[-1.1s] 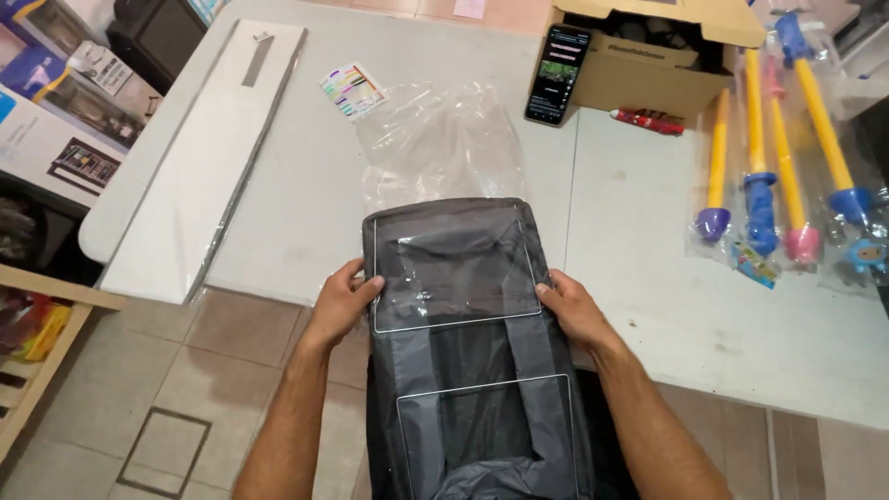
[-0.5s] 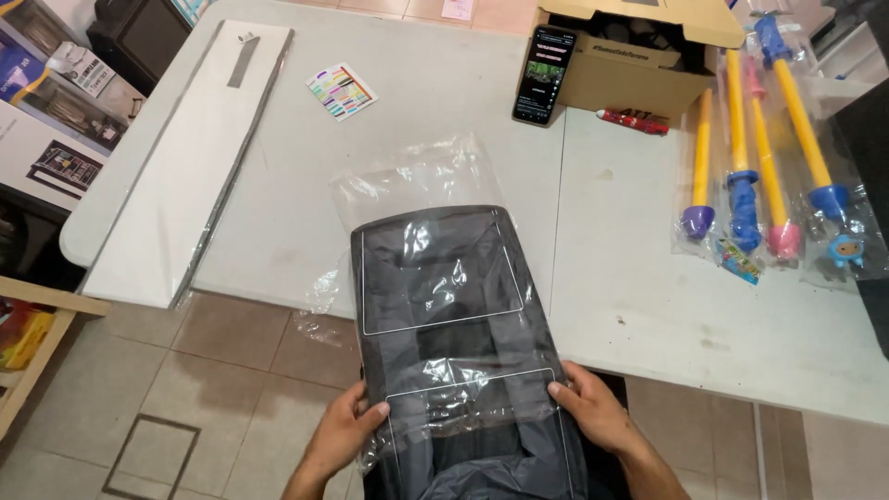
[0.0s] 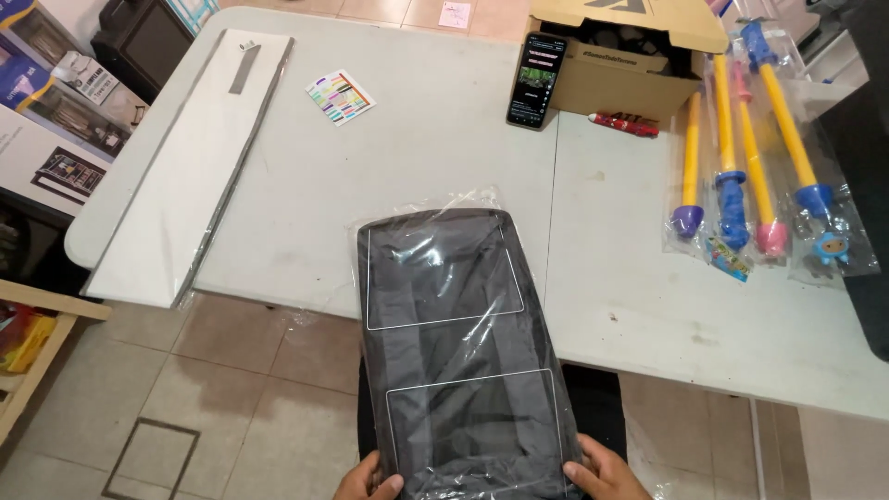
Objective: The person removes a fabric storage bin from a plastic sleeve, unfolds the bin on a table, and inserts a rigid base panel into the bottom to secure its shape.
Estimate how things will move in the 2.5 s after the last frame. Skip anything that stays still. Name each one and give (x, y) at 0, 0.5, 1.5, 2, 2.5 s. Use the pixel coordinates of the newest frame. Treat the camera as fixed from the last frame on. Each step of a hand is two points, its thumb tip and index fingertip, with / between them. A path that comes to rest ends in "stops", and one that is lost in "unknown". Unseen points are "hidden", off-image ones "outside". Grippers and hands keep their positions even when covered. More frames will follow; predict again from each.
folded dark gray fabric storage bin: (461, 356) (461, 331) (434, 186) (436, 206) hidden
clear plastic sleeve: (456, 340) (457, 312) (433, 176) (435, 201) hidden
left hand: (400, 470)/(400, 449) (214, 434)/(305, 350) outside (341, 154)/(337, 92) unknown
right hand: (567, 453)/(554, 430) (611, 403)/(623, 343) (640, 8)/outside (677, 42)/outside (528, 317)/(530, 294)

